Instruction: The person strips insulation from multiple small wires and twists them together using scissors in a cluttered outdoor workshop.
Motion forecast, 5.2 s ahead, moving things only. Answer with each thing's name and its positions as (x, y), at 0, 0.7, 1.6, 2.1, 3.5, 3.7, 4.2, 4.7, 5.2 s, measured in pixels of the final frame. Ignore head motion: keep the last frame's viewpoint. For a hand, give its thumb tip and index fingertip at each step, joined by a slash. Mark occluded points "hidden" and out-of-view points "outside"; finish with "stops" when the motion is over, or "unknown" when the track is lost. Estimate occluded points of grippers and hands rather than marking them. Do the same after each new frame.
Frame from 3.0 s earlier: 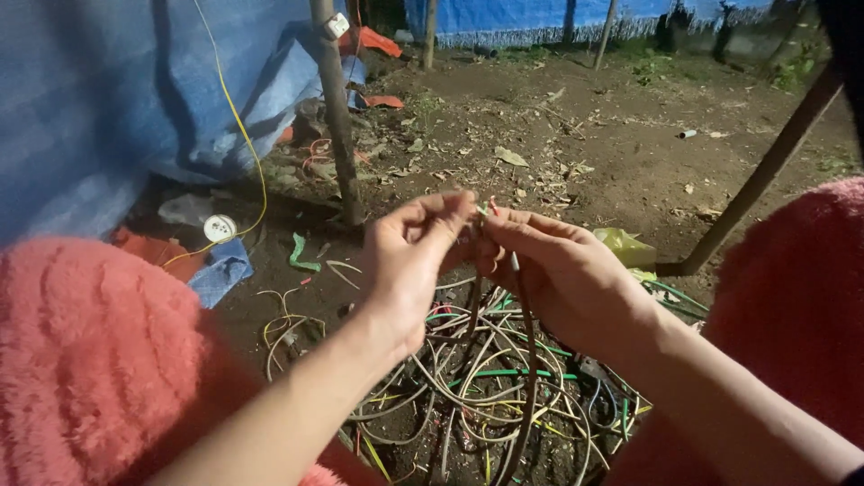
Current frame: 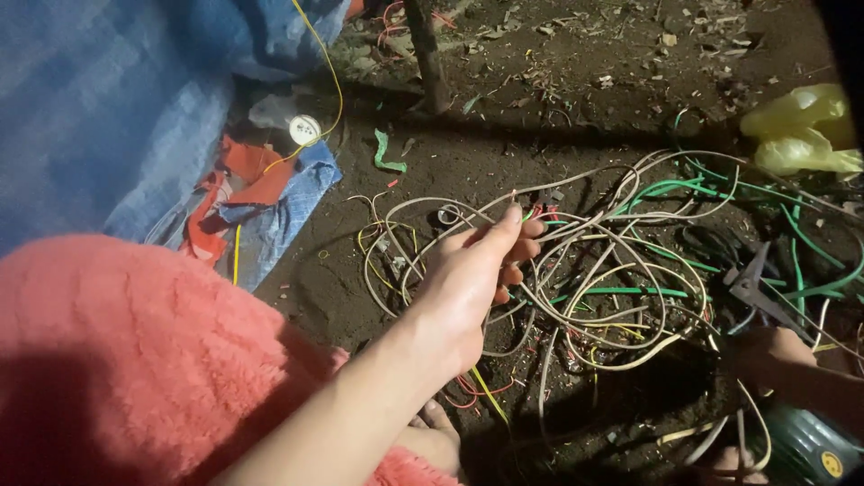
large black-handled scissors: (747, 289) (769, 242) (395, 300) (592, 352) hidden hidden hidden hidden hidden
gray cable with red and green inner wires: (514, 223) (543, 211) (298, 217) (478, 257) (534, 248) (539, 244) (534, 248) (535, 263) (521, 242)
left hand: (517, 211)/(539, 232) (543, 197)/(580, 231) (378, 185)/(382, 190) (572, 269)/(557, 241) (552, 268)/(566, 146) (562, 260)/(574, 160) (551, 257)/(571, 187) (563, 242)/(555, 233) (568, 243)/(552, 212)

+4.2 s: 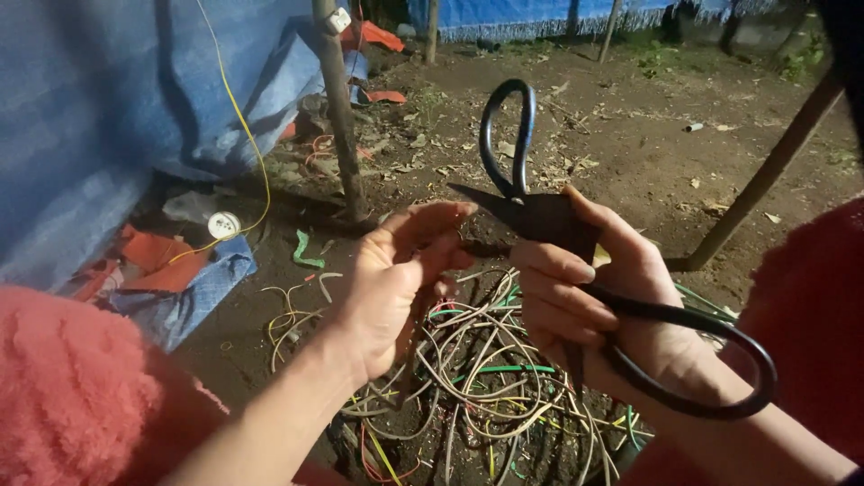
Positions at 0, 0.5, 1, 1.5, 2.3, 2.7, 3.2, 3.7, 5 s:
large black-handled scissors: (564, 232) (557, 238) (559, 235) (550, 236) (501, 273) (512, 270) (498, 275) (495, 286) (492, 283)
gray cable with red and green inner wires: (443, 243) (444, 252) (437, 250) (449, 234) (456, 235) (453, 229) (454, 238) (457, 243) (468, 240)
left hand: (452, 248)/(459, 210) (456, 235)/(454, 240) (461, 246)/(453, 236) (467, 234)/(465, 221) (443, 237)/(465, 237) (430, 214)/(440, 245) (444, 227)/(452, 268) (454, 241)/(447, 267) (472, 239)/(492, 245)
right hand: (575, 190)/(519, 203) (568, 196)/(581, 277) (569, 195)/(517, 219) (563, 194)/(565, 254) (496, 247)/(462, 200) (507, 240)/(464, 203) (493, 250)/(463, 192) (491, 255)/(445, 233) (489, 245)/(469, 282)

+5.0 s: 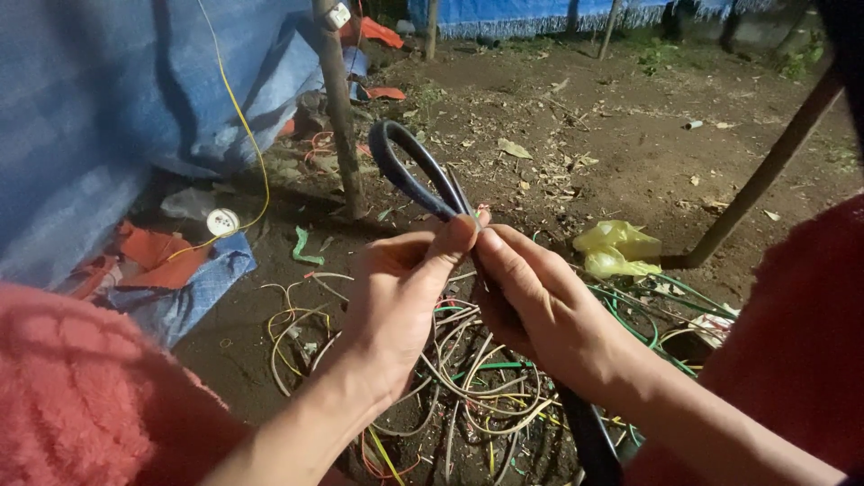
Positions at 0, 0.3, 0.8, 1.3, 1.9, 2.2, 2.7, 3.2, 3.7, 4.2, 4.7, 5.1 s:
left hand: (472, 236)/(491, 242) (471, 233)/(487, 251) (471, 230)/(487, 239) (465, 229)/(481, 237) (470, 238)/(452, 287) (464, 227)/(470, 275) (467, 226)/(483, 266) (469, 224)/(488, 276) (469, 221)/(489, 277) (470, 218)/(484, 274) (471, 217)/(489, 268) (473, 219)/(493, 265)
right hand: (488, 243)/(468, 280) (487, 244)/(467, 281) (487, 243)/(458, 272) (485, 242)/(451, 249) (483, 250)/(455, 235) (482, 251)/(443, 241) (484, 250)/(444, 246) (481, 248)/(436, 240) (483, 245)/(438, 251) (485, 242)/(444, 258) (485, 240)/(445, 259) (485, 244)/(441, 222)

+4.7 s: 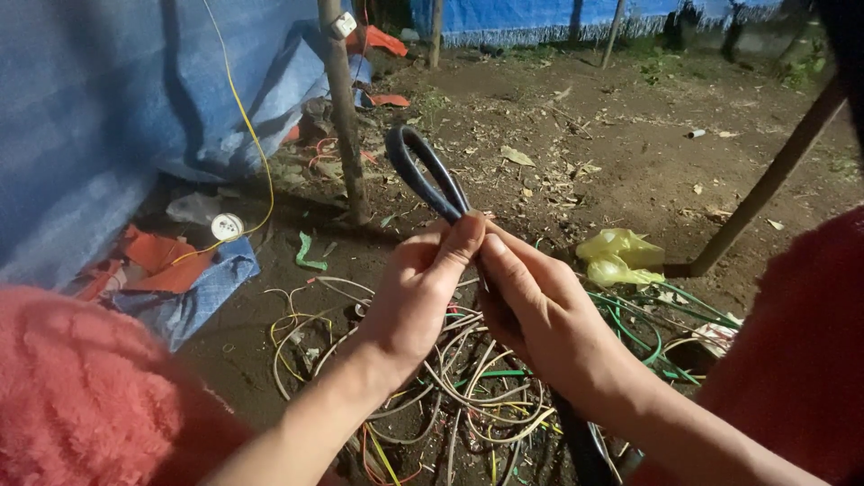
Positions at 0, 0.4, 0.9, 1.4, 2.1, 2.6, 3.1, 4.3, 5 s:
gray cable with red and green inner wires: (474, 235) (473, 235) (474, 235) (475, 235) (476, 237) (475, 235) (473, 239) (460, 249) (456, 266)
left hand: (474, 223)/(492, 274) (476, 225)/(496, 270) (474, 222)/(491, 278) (481, 226)/(487, 269) (479, 227)/(494, 273) (480, 230)/(498, 272) (476, 232)/(482, 278) (467, 227)/(469, 274) (447, 270)/(455, 286)
right hand: (489, 246)/(449, 264) (488, 249)/(445, 227) (488, 247)/(447, 264) (497, 248)/(452, 213) (492, 248)/(444, 242) (492, 252)/(446, 240) (488, 256)/(444, 247) (460, 276)/(451, 229) (462, 287)/(471, 248)

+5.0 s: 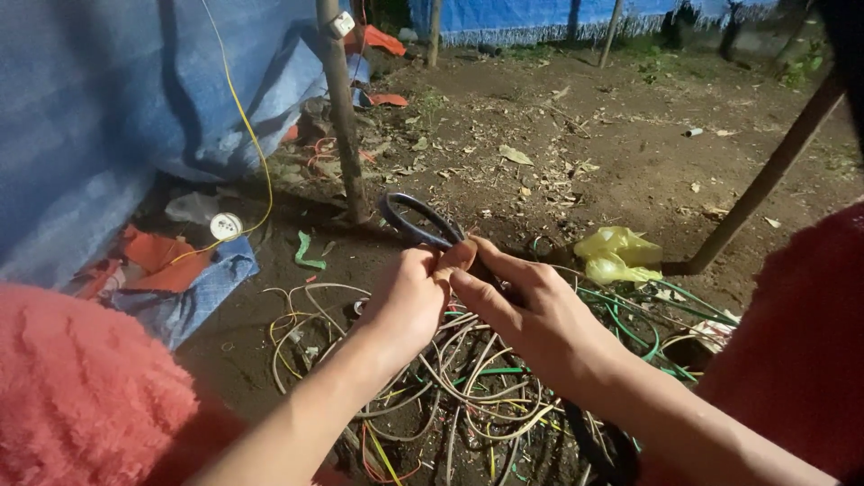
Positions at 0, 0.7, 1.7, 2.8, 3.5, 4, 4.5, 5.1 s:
large black-handled scissors: (499, 290) (550, 272) (499, 296) (506, 298) stops
gray cable with red and green inner wires: (455, 265) (428, 217) (440, 237) (456, 236) (455, 242) (460, 243) (466, 240) (470, 236)
left hand: (446, 268)/(454, 284) (427, 213)/(464, 217) (430, 244)/(455, 265) (441, 248)/(465, 278) (468, 253)/(473, 282) (463, 248)/(443, 295) (468, 240)/(469, 286) (472, 232)/(480, 269)
right hand: (461, 285)/(470, 246) (545, 212)/(516, 215) (482, 271)/(446, 212) (489, 268)/(451, 214) (492, 267)/(451, 219) (484, 274)/(450, 224) (485, 270)/(461, 213) (489, 266)/(455, 210)

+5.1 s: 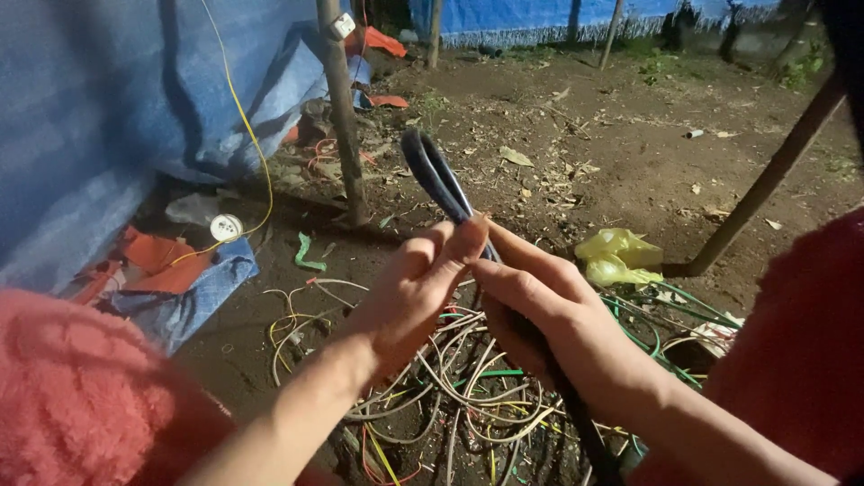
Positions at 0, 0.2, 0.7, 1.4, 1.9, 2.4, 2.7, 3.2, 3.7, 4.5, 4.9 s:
large black-handled scissors: (510, 297) (509, 297) (508, 297) (523, 290) (566, 267) (576, 268) (578, 268) (564, 274) (554, 283) (545, 288) (542, 290)
gray cable with red and green inner wires: (471, 238) (468, 238) (469, 240) (456, 242) (456, 237) (455, 239) (451, 251) (443, 267) (442, 268) (443, 274) (444, 280)
left hand: (473, 234)/(481, 270) (470, 234)/(476, 274) (467, 237)/(464, 284) (462, 223)/(471, 274) (456, 219)/(488, 241) (451, 235)/(469, 254) (450, 247)/(464, 231) (454, 241)/(454, 222) (439, 253)/(452, 228) (446, 259)/(453, 238) (444, 261)/(449, 253)
right hand: (490, 267)/(457, 212) (489, 267)/(451, 209) (488, 266)/(454, 219) (514, 242)/(503, 302) (555, 223)/(477, 212) (557, 223)/(468, 191) (559, 225)/(468, 190) (545, 233)/(466, 230) (533, 242)/(447, 235) (527, 252)/(465, 251) (522, 255)/(490, 260)

